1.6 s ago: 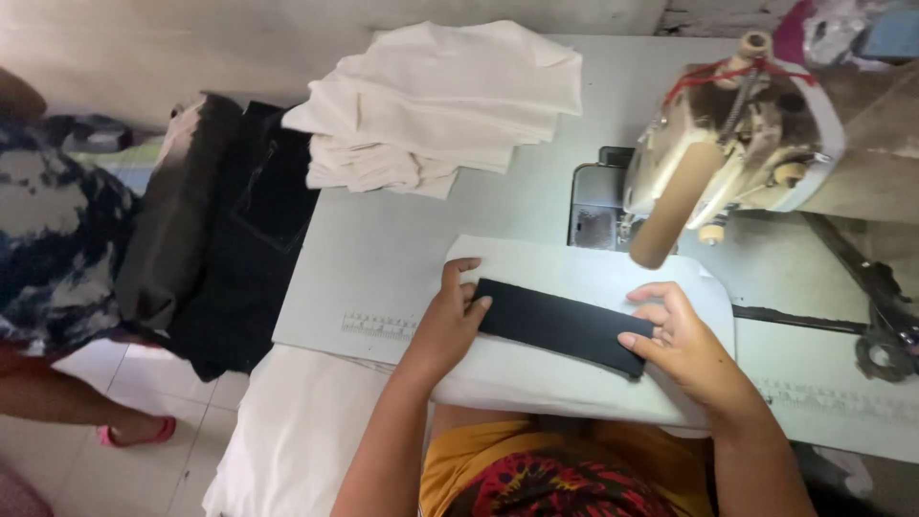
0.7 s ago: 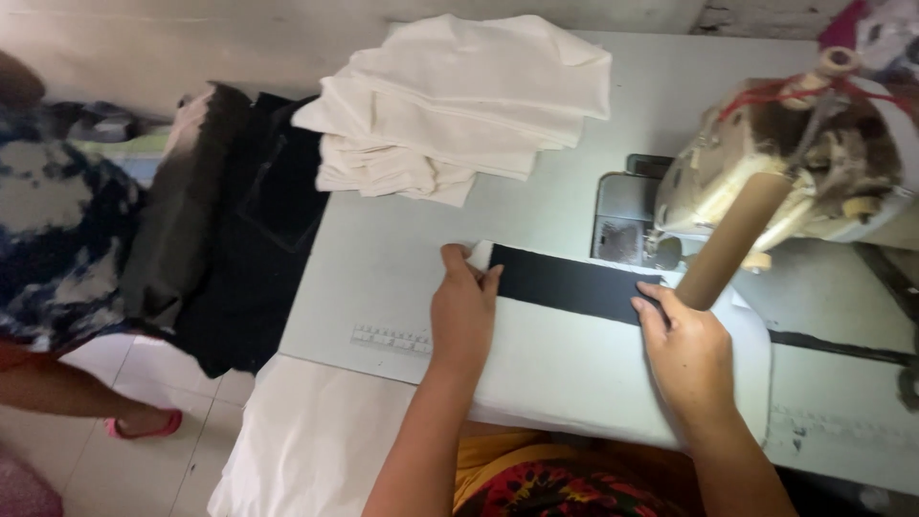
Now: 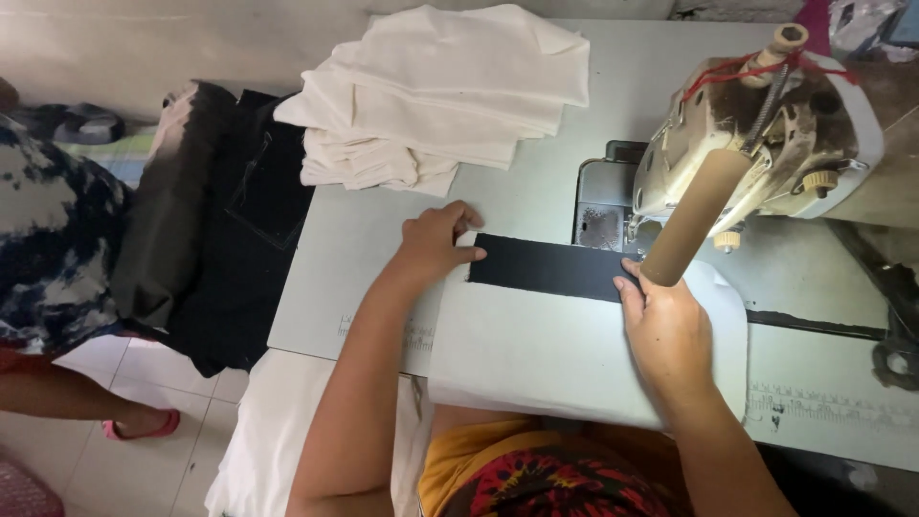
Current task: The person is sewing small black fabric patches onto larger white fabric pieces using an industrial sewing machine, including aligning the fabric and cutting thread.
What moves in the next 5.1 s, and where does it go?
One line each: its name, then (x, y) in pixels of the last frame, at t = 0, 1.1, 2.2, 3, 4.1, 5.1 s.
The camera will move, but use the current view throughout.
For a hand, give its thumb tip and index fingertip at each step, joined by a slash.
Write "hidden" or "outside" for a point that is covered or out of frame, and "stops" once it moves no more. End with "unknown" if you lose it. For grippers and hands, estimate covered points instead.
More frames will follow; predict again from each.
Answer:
black fabric patch: (553, 267) (553, 269) (557, 243) (560, 210) (617, 310) (604, 314)
white fabric piece: (567, 342) (561, 341) (597, 339) (603, 333) (781, 347) (772, 337)
left hand: (481, 257)/(476, 228) (459, 252)/(455, 232) (607, 295)/(623, 263) (608, 258)/(627, 217) (558, 252)/(608, 236) (614, 292)/(625, 244)
right hand: (622, 281)/(627, 266) (632, 282)/(634, 265) (673, 275)/(645, 266) (660, 424)/(627, 412) (626, 392)/(623, 371) (650, 395)/(615, 370)

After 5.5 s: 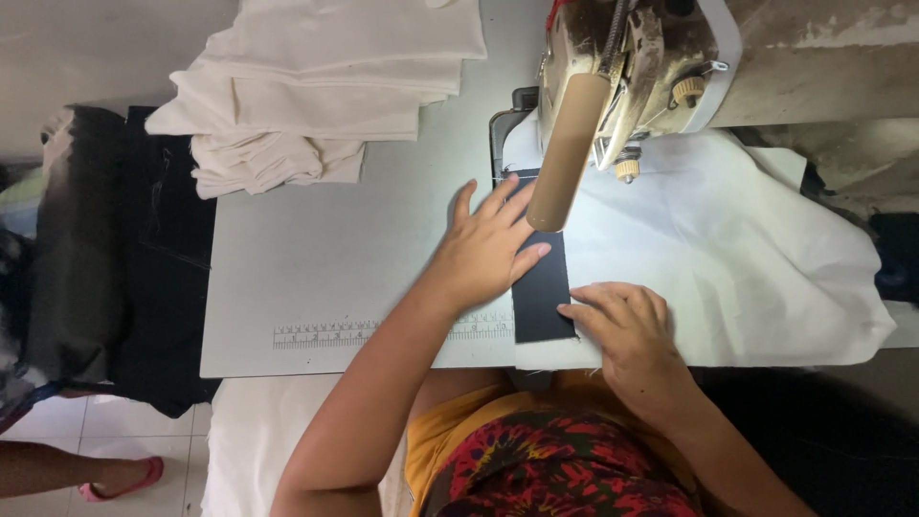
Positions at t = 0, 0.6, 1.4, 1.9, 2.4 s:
black fabric patch: (540, 264) (536, 244) (526, 167) (521, 127) (513, 98)
white fabric piece: (689, 251) (706, 244) (696, 206) (693, 184) (679, 170)
left hand: (548, 247)/(548, 203) (542, 315)/(560, 280) (520, 236)/(552, 226) (523, 201)/(551, 184) (550, 174)/(556, 109)
right hand: (596, 323)/(565, 312) (641, 329)/(570, 303) (624, 232)/(566, 227) (703, 248)/(637, 226) (759, 263)/(737, 243)

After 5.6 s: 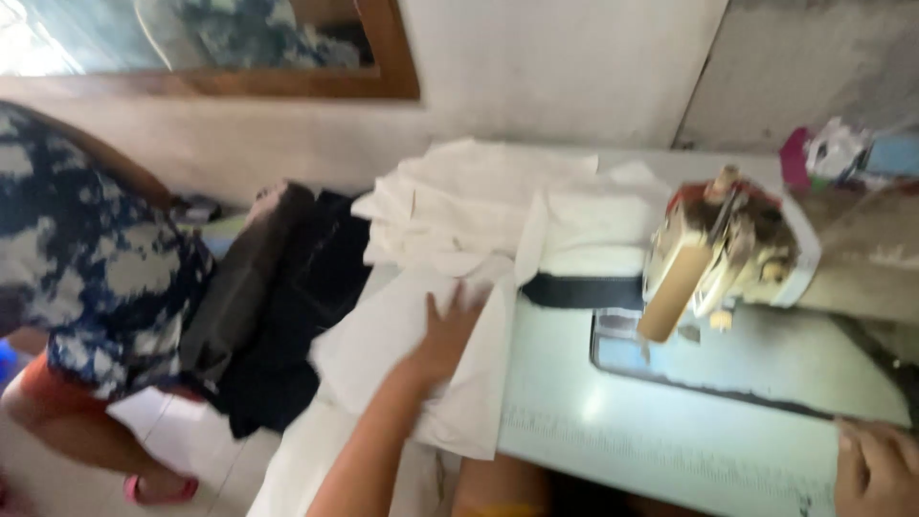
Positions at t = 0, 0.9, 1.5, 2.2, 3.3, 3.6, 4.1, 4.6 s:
black fabric patch: hidden hidden hidden (918, 487) (638, 371) (640, 363) (635, 366) (619, 361)
white fabric piece: (424, 352) (622, 420) (619, 396) (603, 414) (594, 417) stops
left hand: (500, 347)/(496, 296) (603, 399)/(611, 362) (617, 421)/(638, 383) (673, 360)/(716, 407) (643, 352)/(618, 351) (632, 349)/(620, 348) (607, 349)/(604, 347) (587, 355)/(588, 330)
right hand: (850, 430)/(843, 422) (672, 408)/(695, 365) outside (797, 505)/(780, 451) (726, 388)/(715, 363) (726, 388)/(718, 362) (745, 384)/(737, 356) (686, 397)/(675, 377)

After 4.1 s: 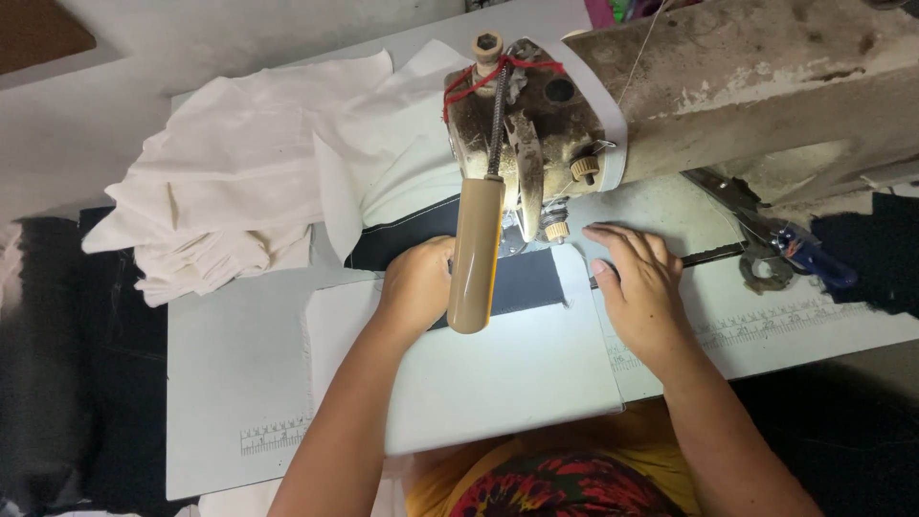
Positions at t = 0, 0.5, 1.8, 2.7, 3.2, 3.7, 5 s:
black fabric patch: (498, 284) (478, 292) (429, 292) (418, 254) (421, 244) (506, 323) (486, 296)
white fabric piece: (474, 359) (470, 363) (434, 369) (445, 367) (452, 370) (663, 315) (643, 295)
left hand: (466, 280)/(462, 278) (443, 303)/(435, 274) (484, 330)/(492, 290) (477, 286)/(492, 245) (475, 273)/(488, 231) (502, 311)/(497, 266) (494, 347)/(511, 312)
right hand: (598, 262)/(585, 234) (551, 301)/(537, 282) (557, 292)/(508, 280) (541, 456)/(536, 467) (505, 476)/(512, 447) unknown

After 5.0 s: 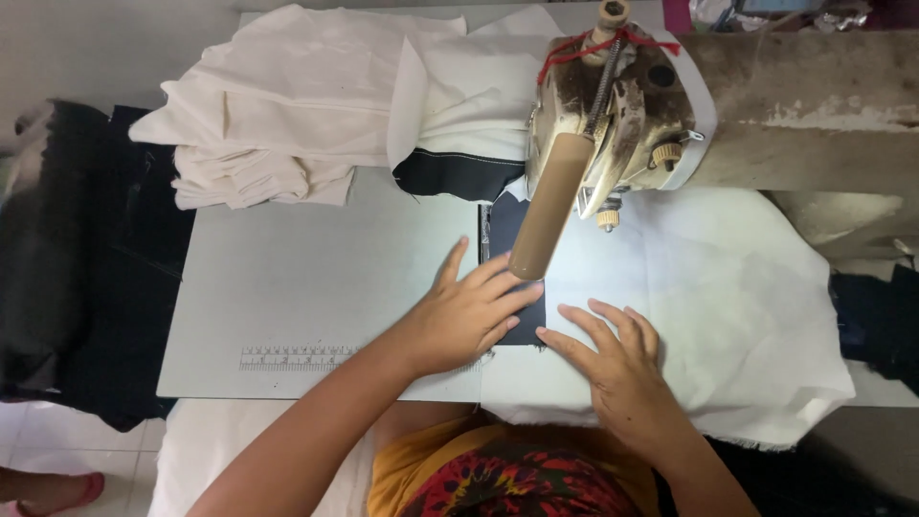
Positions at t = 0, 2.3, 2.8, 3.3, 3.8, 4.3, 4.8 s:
black fabric patch: (459, 175) (438, 167) (376, 256) stops
white fabric piece: (467, 98) (418, 83) (346, 161) stops
black fabric patch: (517, 273) (507, 214) (480, 231) (490, 201) (497, 196) (503, 221) (335, 350)
white fabric piece: (675, 302) (635, 234) (528, 168) (503, 125) (499, 120) (493, 165) (427, 285)
blue-handled thread snips: hidden hidden hidden (819, 294) (694, 277) (557, 258) (574, 300)
left hand: (515, 322)/(538, 293) (505, 204)/(492, 175) (489, 264)/(526, 259) (502, 240)/(527, 224) (515, 233)/(500, 182) (524, 228)/(488, 233) (372, 302)/(365, 329)
right hand: (615, 367)/(542, 338) (825, 289)/(797, 265) (784, 277)/(802, 265) (803, 310)/(814, 310) (734, 278)/(735, 276) (556, 268)/(578, 270) (552, 301)/(577, 287)

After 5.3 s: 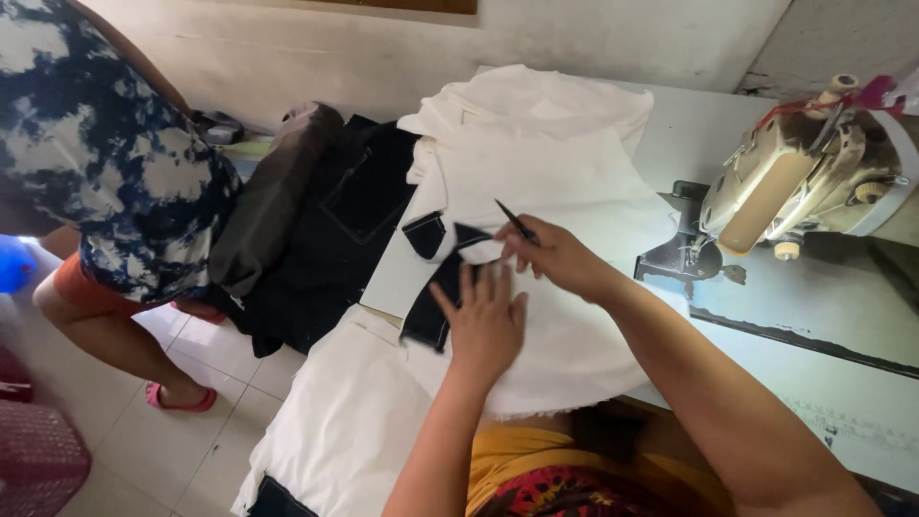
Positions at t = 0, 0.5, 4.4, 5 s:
black fabric patch: (427, 234) (542, 294) hidden hidden
white fabric piece: (524, 165) (565, 209) hidden hidden
black fabric patch: (445, 292) (514, 349) hidden hidden
white fabric piece: (546, 294) (525, 390) hidden hidden
blue-handled thread snips: (520, 227) (606, 274) hidden hidden
white fabric piece: hidden hidden (522, 210) (591, 311)
left hand: (519, 298)/(507, 269) (582, 354)/(581, 327) (508, 200)/(513, 197) (580, 314)/(569, 271)
right hand: (510, 237)/(506, 242) (604, 273)/(606, 289) (807, 361)/(809, 360) (661, 375)/(652, 336)

